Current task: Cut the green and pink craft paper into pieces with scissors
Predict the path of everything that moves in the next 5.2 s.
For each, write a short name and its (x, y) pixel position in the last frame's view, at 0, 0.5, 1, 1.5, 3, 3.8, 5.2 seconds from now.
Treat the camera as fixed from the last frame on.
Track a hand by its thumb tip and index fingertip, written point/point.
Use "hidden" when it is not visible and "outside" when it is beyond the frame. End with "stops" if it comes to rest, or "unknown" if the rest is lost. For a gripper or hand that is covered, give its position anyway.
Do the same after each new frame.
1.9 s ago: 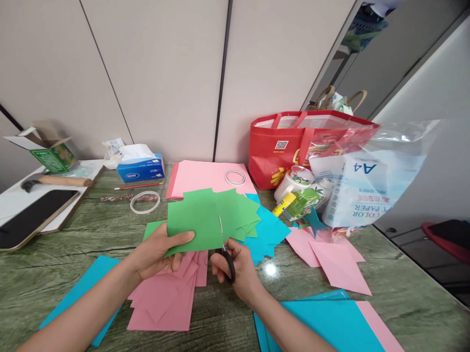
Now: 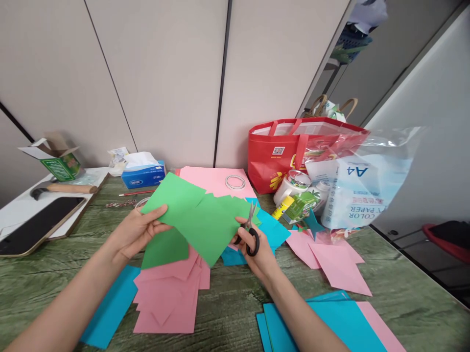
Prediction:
black-handled scissors: (250, 230) (251, 231) (258, 227) (226, 254) (259, 231) (225, 259) (227, 259)
green paper sheet: (192, 217) (202, 218) (207, 219) (197, 196) (207, 216) (213, 207) (216, 212)
left hand: (172, 211)/(171, 206) (177, 224)/(185, 218) (181, 226)/(183, 226) (178, 214)/(176, 209) (180, 221)/(180, 225) (188, 223)/(179, 231) (193, 228)/(194, 228)
right hand: (236, 231)/(235, 222) (236, 231)/(239, 223) (244, 226)/(252, 220) (213, 261)/(214, 249) (244, 228)/(252, 227) (210, 270)/(211, 254) (211, 267)/(212, 250)

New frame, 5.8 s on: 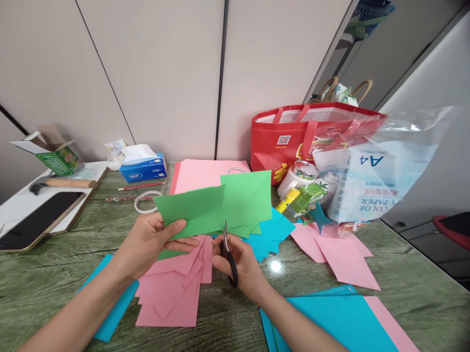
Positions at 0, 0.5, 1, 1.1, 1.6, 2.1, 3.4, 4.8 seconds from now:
green paper sheet: (217, 205) (215, 204) (206, 206) (198, 209) (207, 208) (208, 207) (202, 212) (198, 214)
right hand: (211, 262)/(215, 247) (210, 259)/(215, 251) (210, 257)/(215, 252) (210, 259)/(214, 247) (211, 257)/(214, 245) (212, 255)/(216, 248) (213, 253)/(218, 247) (215, 252)/(221, 246)

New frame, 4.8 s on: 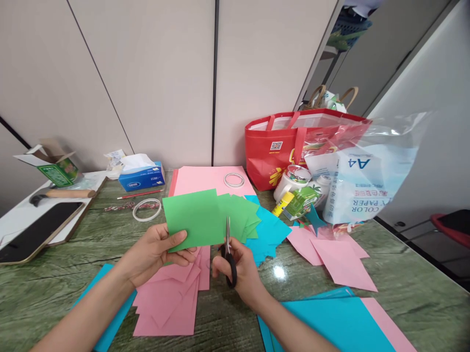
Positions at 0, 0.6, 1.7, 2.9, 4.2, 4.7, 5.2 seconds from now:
black-handled scissors: (228, 253) (229, 257) (238, 248) (259, 226) (253, 234) (231, 256) (231, 256)
green paper sheet: (195, 220) (199, 227) (196, 220) (229, 218) hidden hidden hidden
green paper sheet: (166, 262) (166, 262) (166, 262) (166, 262) (203, 228) (190, 225) (194, 229)
left hand: (192, 236)/(191, 240) (197, 240)/(198, 245) (195, 234)/(199, 232) (191, 257)/(204, 239) (199, 237)/(200, 233) (183, 229)/(185, 219) (189, 233)/(184, 237)
right hand: (211, 258)/(217, 251) (210, 262)/(215, 250) (217, 250)/(228, 237) (246, 224)/(255, 217) (234, 234)/(243, 228) (216, 265)/(216, 254) (213, 261)/(216, 254)

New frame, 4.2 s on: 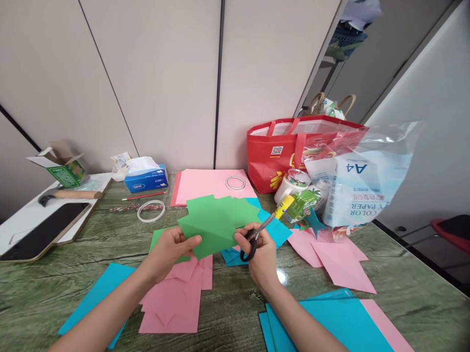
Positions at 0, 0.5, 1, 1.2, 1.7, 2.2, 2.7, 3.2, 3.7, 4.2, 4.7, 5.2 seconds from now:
black-handled scissors: (256, 235) (234, 255) (235, 255) (234, 257) (235, 259) (240, 243) (257, 233) (267, 231) (234, 247) (236, 251) (239, 251) (240, 247)
green paper sheet: (208, 228) (196, 225) (199, 229) (199, 233) (201, 232) (201, 230) (217, 221) (229, 218) hidden hidden hidden hidden
green paper sheet: (157, 240) (157, 240) (157, 240) (157, 240) (157, 240) (157, 240) (157, 240) (157, 240) (176, 245) (195, 250) (202, 255) (209, 264)
left hand: (203, 237)/(204, 233) (189, 229)/(190, 220) (194, 233)/(189, 237) (195, 233)/(191, 237) (194, 235)/(192, 240) (197, 234)/(196, 233) (192, 251)/(194, 215) (176, 261)/(191, 224) unknown
right hand: (237, 235)/(245, 229) (220, 263)/(220, 253) (217, 259)/(220, 254) (217, 259)/(220, 254) (217, 259)/(221, 256) (226, 243)/(227, 238) (239, 229)/(245, 226) (254, 223)/(259, 221) (222, 244)/(221, 241) (217, 258)/(223, 241) (217, 256)/(225, 237) (224, 247)/(222, 236)

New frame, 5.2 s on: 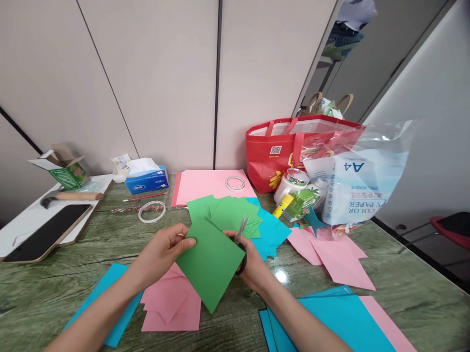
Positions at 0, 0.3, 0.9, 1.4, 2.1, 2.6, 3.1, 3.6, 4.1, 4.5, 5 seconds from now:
black-handled scissors: (240, 245) (235, 238) (269, 226) (270, 227) (257, 228) (239, 252) (247, 239) (244, 243) (248, 239) (230, 257) (228, 261)
green paper sheet: (209, 262) (219, 276) (211, 219) (213, 219) (204, 227) (209, 240) (210, 239) (210, 228) (206, 227) (189, 209) (195, 214)
left hand: (197, 239)/(190, 248) (208, 250)/(213, 247) (176, 215)/(170, 225) (182, 218)/(183, 219) (189, 231)/(194, 232) (205, 246)/(200, 251) (202, 237)/(197, 243) (211, 241)/(210, 258) (211, 252)/(202, 260) (194, 233)/(193, 240) (198, 237)/(197, 247)
right hand: (224, 245)/(222, 235) (222, 252)/(213, 235) (252, 221)/(261, 216) (254, 221)/(262, 218) (239, 231)/(245, 219) (226, 257)/(216, 234) (231, 237)/(236, 231) (228, 238)/(235, 237) (232, 236)/(236, 233) (217, 263)/(212, 247) (212, 275)/(209, 258)

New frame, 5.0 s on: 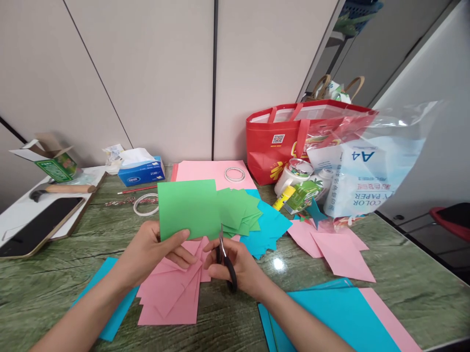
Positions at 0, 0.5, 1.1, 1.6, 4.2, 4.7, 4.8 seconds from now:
green paper sheet: (189, 209) (188, 209) (190, 212) (190, 211) (189, 233) (194, 229) (196, 228)
left hand: (193, 233)/(192, 243) (193, 234)/(192, 243) (195, 234)/(195, 244) (196, 235)/(195, 246) (181, 241)/(179, 205) (182, 240)/(185, 209) (183, 240)/(190, 229)
right hand: (207, 274)/(205, 254) (208, 270)/(207, 256) (205, 274)/(209, 257) (206, 264)/(212, 260) unknown

